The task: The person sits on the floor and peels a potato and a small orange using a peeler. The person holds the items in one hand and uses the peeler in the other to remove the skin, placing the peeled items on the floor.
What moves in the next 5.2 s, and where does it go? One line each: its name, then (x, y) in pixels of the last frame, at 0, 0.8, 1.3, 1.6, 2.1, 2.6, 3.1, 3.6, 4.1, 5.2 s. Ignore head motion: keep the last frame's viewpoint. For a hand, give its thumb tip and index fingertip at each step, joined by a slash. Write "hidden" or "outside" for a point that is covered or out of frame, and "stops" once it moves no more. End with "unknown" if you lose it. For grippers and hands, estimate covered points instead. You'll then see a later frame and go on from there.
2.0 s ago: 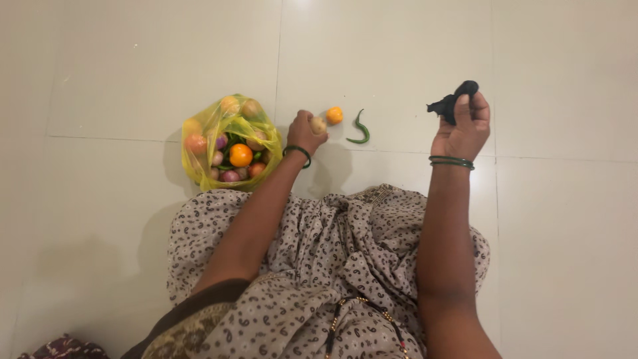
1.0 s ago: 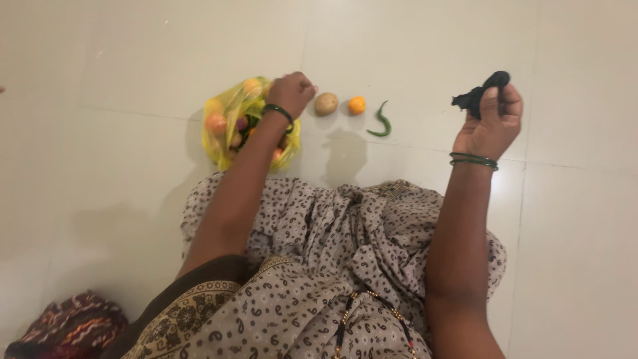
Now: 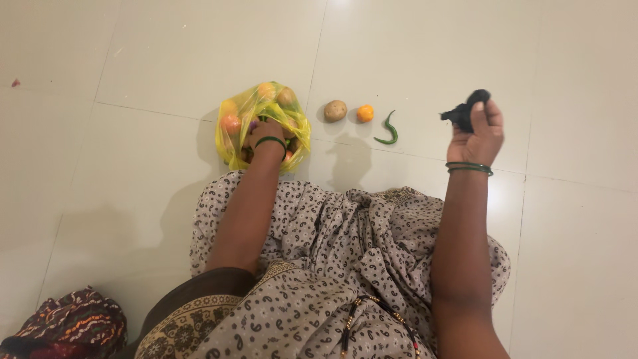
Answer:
large orange tomato: (301, 135) (346, 131) (356, 135) (359, 135) (363, 135) (363, 141) (374, 136) (376, 134) (366, 131) (367, 134)
black cloth: (465, 112) (397, 118) (364, 132) (362, 134) (384, 134) (369, 133) (389, 132) (394, 133) (375, 129) (380, 131)
left hand: (280, 140)/(267, 127) (355, 145)/(350, 117) (366, 149)/(358, 118) (368, 152)/(360, 121) (371, 155)/(364, 118) (369, 155)/(365, 124) (369, 153)/(375, 115) (375, 151)/(375, 118) (375, 148)/(368, 117) (372, 140)/(367, 121)
right hand: (478, 105)/(484, 99) (405, 125)/(411, 107) (377, 139)/(368, 130) (370, 146)/(358, 134) (385, 137)/(380, 122) (379, 144)/(372, 127) (386, 135)/(383, 125) (372, 145)/(389, 118) (374, 140)/(374, 122) (381, 138)/(379, 128)

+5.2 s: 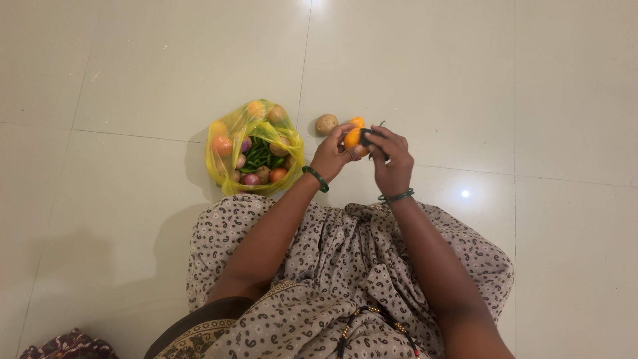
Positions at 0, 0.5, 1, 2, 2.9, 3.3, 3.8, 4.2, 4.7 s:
large orange tomato: (356, 142) (360, 151) (357, 151) (363, 151) (362, 153) (364, 150) (355, 148) (364, 152) (367, 145)
black cloth: (368, 138) (372, 143) (371, 143) (378, 150) (375, 146) (379, 149) (362, 144) (377, 146) (382, 145)
left hand: (361, 147)/(355, 128) (363, 156)/(362, 137) (362, 151)/(360, 136) (362, 147)/(359, 137) (364, 164)/(360, 138) (366, 155)/(366, 134) (371, 162)/(362, 132) (367, 169)/(362, 130) (370, 152)/(366, 130)
right hand: (369, 145)/(367, 135) (375, 145)/(371, 135) (373, 145)/(370, 135) (381, 143)/(374, 137) (377, 146)/(373, 138) (381, 143)/(375, 136) (373, 151)/(362, 141) (379, 143)/(375, 136) (385, 140)/(381, 132)

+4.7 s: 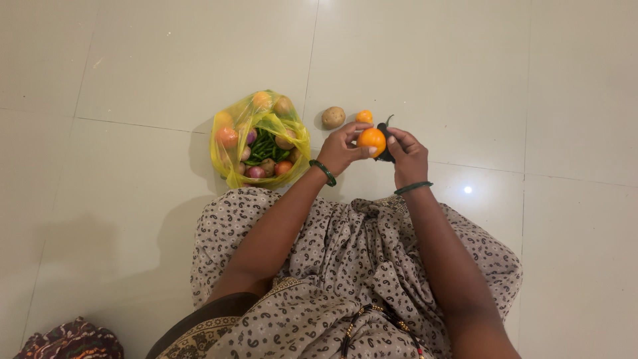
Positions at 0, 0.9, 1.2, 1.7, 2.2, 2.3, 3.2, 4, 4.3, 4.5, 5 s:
black cloth: (387, 143) (403, 132) (382, 137) (369, 141) (377, 140) (368, 140) (386, 147) (374, 141) (386, 148) (386, 148) (368, 142)
right hand: (389, 137)/(385, 129) (414, 126)/(411, 116) (387, 138)/(383, 128) (376, 145)/(371, 136) (379, 142)/(376, 133) (370, 149)/(368, 141) (392, 135)/(385, 133) (382, 141)/(375, 133) (390, 137)/(382, 132) (389, 138)/(383, 133) (375, 144)/(369, 137)

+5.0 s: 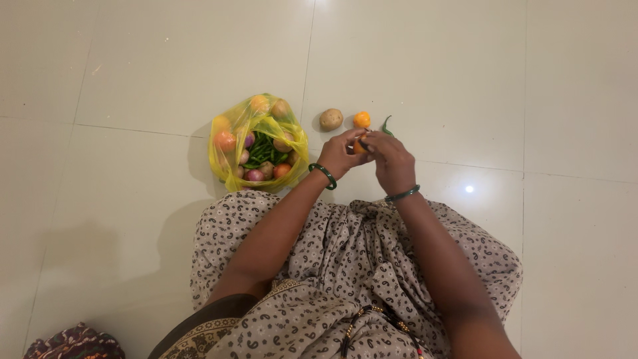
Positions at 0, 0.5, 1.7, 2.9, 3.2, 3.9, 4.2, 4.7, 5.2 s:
black cloth: (366, 143) (383, 147) (367, 141) (372, 141) (383, 149) (372, 137) (378, 140) (386, 149) (374, 137)
right hand: (373, 144)/(367, 137) (386, 139)/(379, 134) (375, 144)/(370, 134) (378, 140)/(372, 132) (386, 137)/(378, 134) (381, 140)/(373, 131) (383, 136)/(377, 129) (390, 133)/(380, 130) (380, 138)/(374, 129)

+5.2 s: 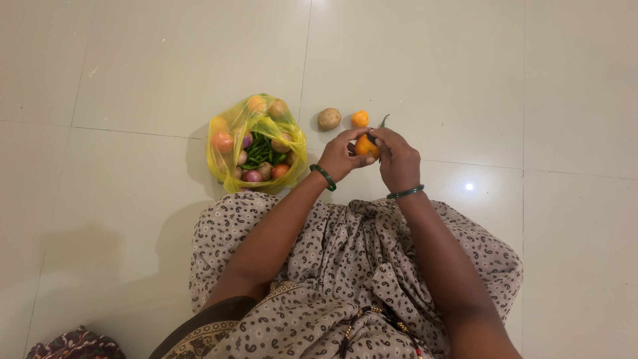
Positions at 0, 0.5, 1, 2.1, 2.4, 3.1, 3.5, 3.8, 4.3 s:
black cloth: (373, 139) (386, 150) (386, 143) (385, 148) (383, 144) (385, 149) (382, 145) (385, 140) (370, 134)
left hand: (373, 161)/(369, 130) (370, 159)/(370, 129) (366, 141)/(366, 129) (367, 149)/(372, 126) (364, 141)/(364, 122) (369, 154)/(365, 128) (368, 146)/(359, 124) (376, 157)/(366, 128) (370, 158)/(365, 126)

